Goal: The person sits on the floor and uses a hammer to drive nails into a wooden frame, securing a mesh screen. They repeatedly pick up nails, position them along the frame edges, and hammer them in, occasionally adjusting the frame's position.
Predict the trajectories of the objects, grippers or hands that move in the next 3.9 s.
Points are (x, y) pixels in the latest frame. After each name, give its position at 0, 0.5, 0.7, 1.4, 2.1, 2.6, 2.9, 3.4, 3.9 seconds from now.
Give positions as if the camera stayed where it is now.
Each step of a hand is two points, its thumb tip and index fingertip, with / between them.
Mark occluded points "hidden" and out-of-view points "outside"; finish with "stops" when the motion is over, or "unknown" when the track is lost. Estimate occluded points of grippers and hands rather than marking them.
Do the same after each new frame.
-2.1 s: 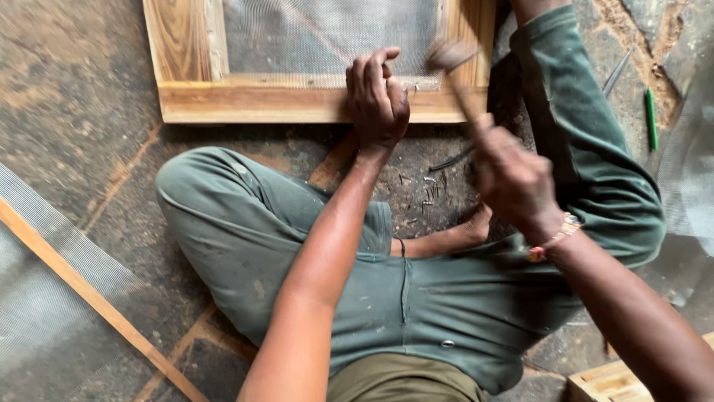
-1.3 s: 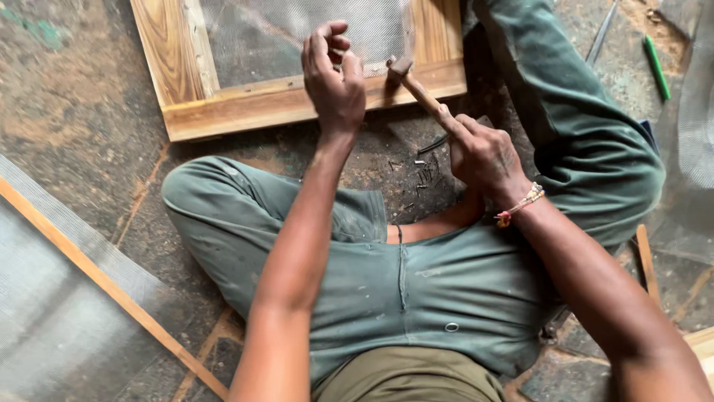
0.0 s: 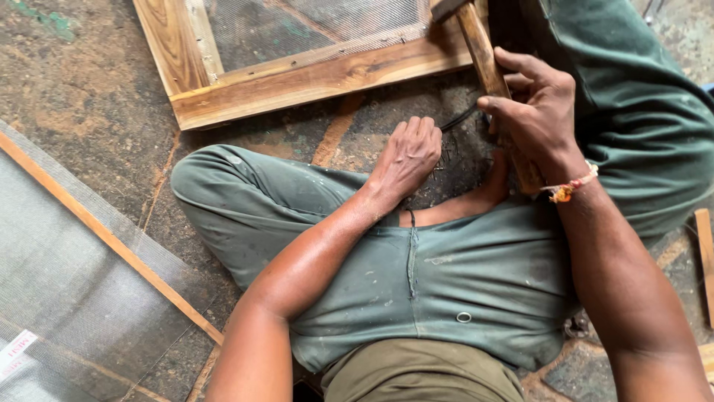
hammer with wooden handle: (491, 78) (485, 107) (494, 87) stops
left hand: (424, 145)/(423, 147) (373, 86)/(380, 70) (318, 40)/(324, 25) outside (306, 30)/(305, 32) (326, 39)/(321, 42) (332, 38)/(326, 43) (330, 39)/(325, 45) (334, 47)/(329, 43)
right hand: (480, 101)/(494, 50) (443, 80)/(477, 16) (375, 29)/outside outside (358, 75)/(359, 37) (354, 70)/(343, 61) (356, 74)/(345, 61) (354, 77)/(344, 65) (351, 78)/(342, 68)

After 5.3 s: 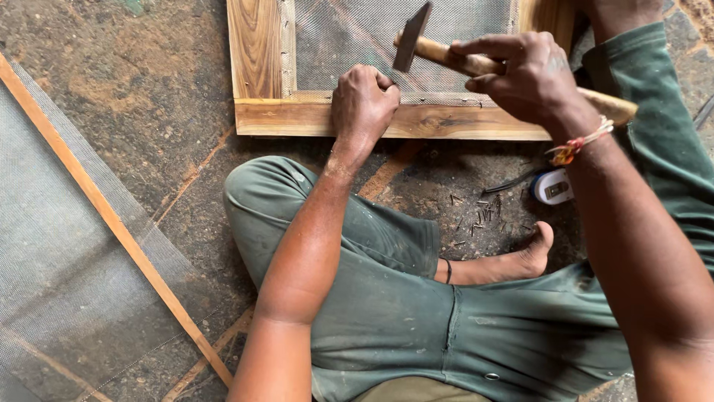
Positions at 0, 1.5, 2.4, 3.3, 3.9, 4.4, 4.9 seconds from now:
hammer with wooden handle: (485, 69) (480, 169) (480, 163) (463, 124) (463, 131) (476, 118) (478, 121)
left hand: (389, 90)/(386, 94) (382, 100)/(382, 106) (395, 105)/(387, 108) (395, 101)/(389, 104) (392, 104)/(387, 105) (390, 89)/(393, 81) (393, 91)/(390, 88)
right hand: (464, 85)/(458, 46) (474, 190)/(479, 151) (476, 185)/(478, 170) (464, 142)/(463, 110) (462, 153)/(465, 119) (476, 139)/(485, 103) (481, 141)/(487, 106)

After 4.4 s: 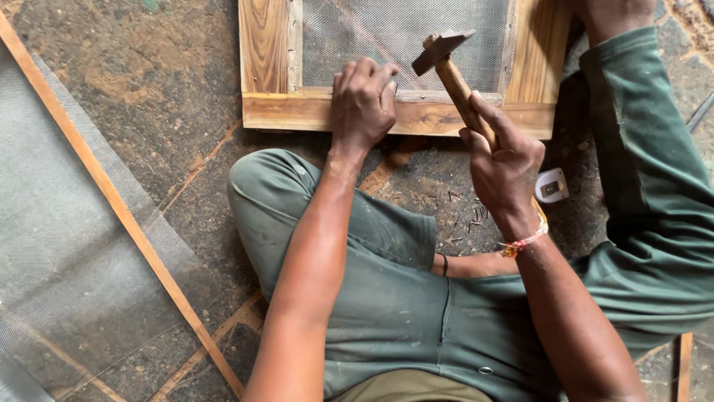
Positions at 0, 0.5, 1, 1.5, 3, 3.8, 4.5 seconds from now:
hammer with wooden handle: (471, 107) (489, 100) (494, 94) (483, 81) (435, 112) (414, 115) (415, 111)
wooden frame with mesh screen: (402, 39) (402, 39) (402, 39) (402, 39) (399, 36) (392, 27) (391, 28)
small metal nail: (396, 85) (397, 82) (397, 83) (401, 80) (377, 80) stops
left hand: (389, 79)/(392, 71) (392, 81)/(389, 78) (393, 85)/(390, 84) (395, 84)/(392, 85) (342, 40)/(331, 25) (340, 33)/(327, 19) (338, 32)/(326, 21)
right hand: (470, 129)/(479, 93) (476, 131)/(482, 96) (471, 131)/(477, 93) (470, 120)/(471, 86) (467, 127)/(455, 99) (455, 115)/(453, 87) (474, 114)/(464, 89)

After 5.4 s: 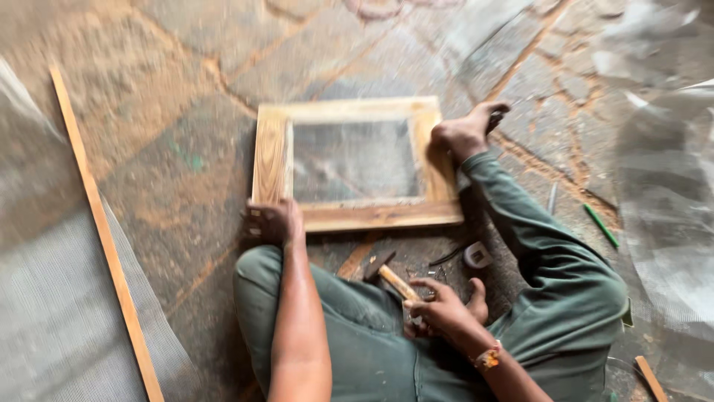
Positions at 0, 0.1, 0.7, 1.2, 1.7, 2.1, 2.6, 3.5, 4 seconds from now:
hammer with wooden handle: (402, 288) (403, 287) (410, 263) (425, 268) stops
wooden frame with mesh screen: (353, 163) (356, 164) (385, 157) (358, 188) stops
left hand: (281, 197)/(240, 204) (282, 199)/(251, 206) (313, 198)/(288, 201) (379, 226)/(375, 221) (400, 232)/(394, 226) (394, 228)/(387, 225) (395, 229)/(388, 227) unknown
right hand: (406, 304)/(406, 283) (403, 301)/(408, 282) (405, 283)/(417, 266) (434, 225)/(436, 219) (449, 212)/(448, 212) (445, 196)/(441, 198) (432, 217)/(437, 222) (438, 250)/(438, 243) (435, 259)/(433, 253)

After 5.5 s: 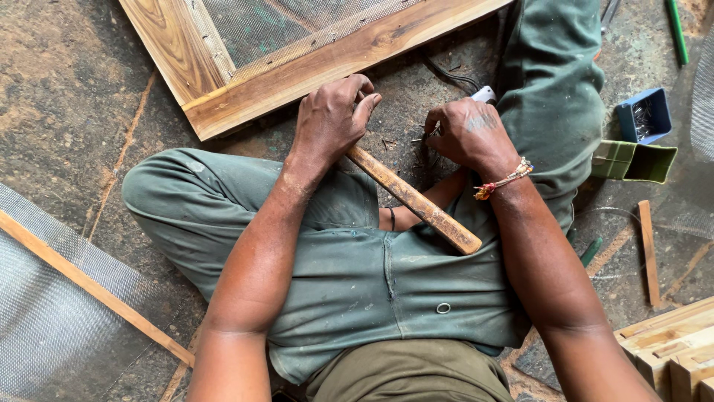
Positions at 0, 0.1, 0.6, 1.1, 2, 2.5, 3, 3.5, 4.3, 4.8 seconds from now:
small metal nail: hidden hidden hidden hidden hidden (404, 104) (333, 68) (262, 33) (263, 39) (265, 42)
left hand: (376, 98)/(367, 93) (377, 98)/(367, 93) (378, 98)/(369, 93) (379, 98)/(368, 92) (377, 100)/(369, 93) (392, 103)/(391, 94) (333, 67)/(333, 48) (258, 33)/(258, 33) (259, 37)/(256, 46) (260, 37)/(258, 43)
right hand: (433, 141)/(430, 131) (434, 140)/(430, 131) (429, 126)/(434, 119) (425, 139)/(427, 129) (423, 134)/(434, 132) (417, 103)/(410, 106) (405, 115)/(403, 99) (401, 123)/(404, 103) stops

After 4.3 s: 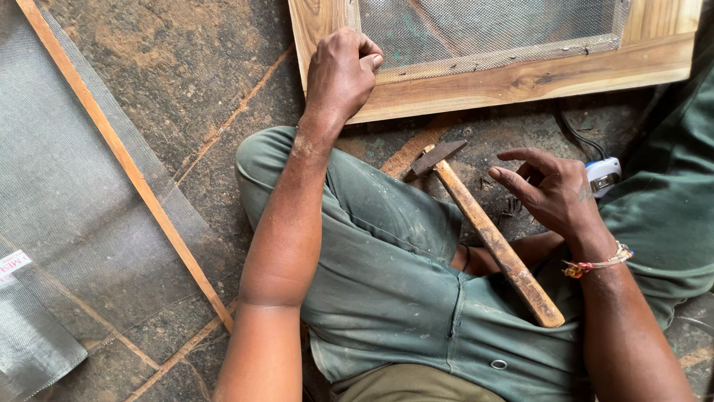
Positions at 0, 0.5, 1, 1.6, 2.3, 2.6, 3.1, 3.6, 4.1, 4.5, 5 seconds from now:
hammer with wooden handle: (485, 227) (485, 227) (485, 227) (485, 227) (485, 227) (485, 227) (493, 75) (492, 57) (490, 63) (482, 61) (509, 100)
small metal nail: (382, 59) (383, 62) (384, 61) (387, 60) (383, 64) (386, 63) (389, 56) (395, 61) (401, 67) (405, 70) hidden
left hand: (378, 56)/(373, 64) (381, 57)/(377, 61) (381, 56)/(377, 61) (384, 58)/(378, 62) (381, 59)/(377, 66) (383, 61)/(379, 62) (388, 54)/(380, 55) (392, 56)/(388, 58) (398, 59)/(397, 57) (397, 68)/(396, 62) (396, 59)/(399, 53)
right hand: (497, 176)/(503, 155) (495, 176)/(501, 156) (493, 177)/(500, 158) (494, 177)/(501, 159) (493, 178)/(500, 161) (461, 221)/(464, 198) (485, 100)/(484, 55) (479, 65)/(468, 29) (480, 70)/(472, 35) (483, 73)/(475, 43) (506, 118)/(508, 84)

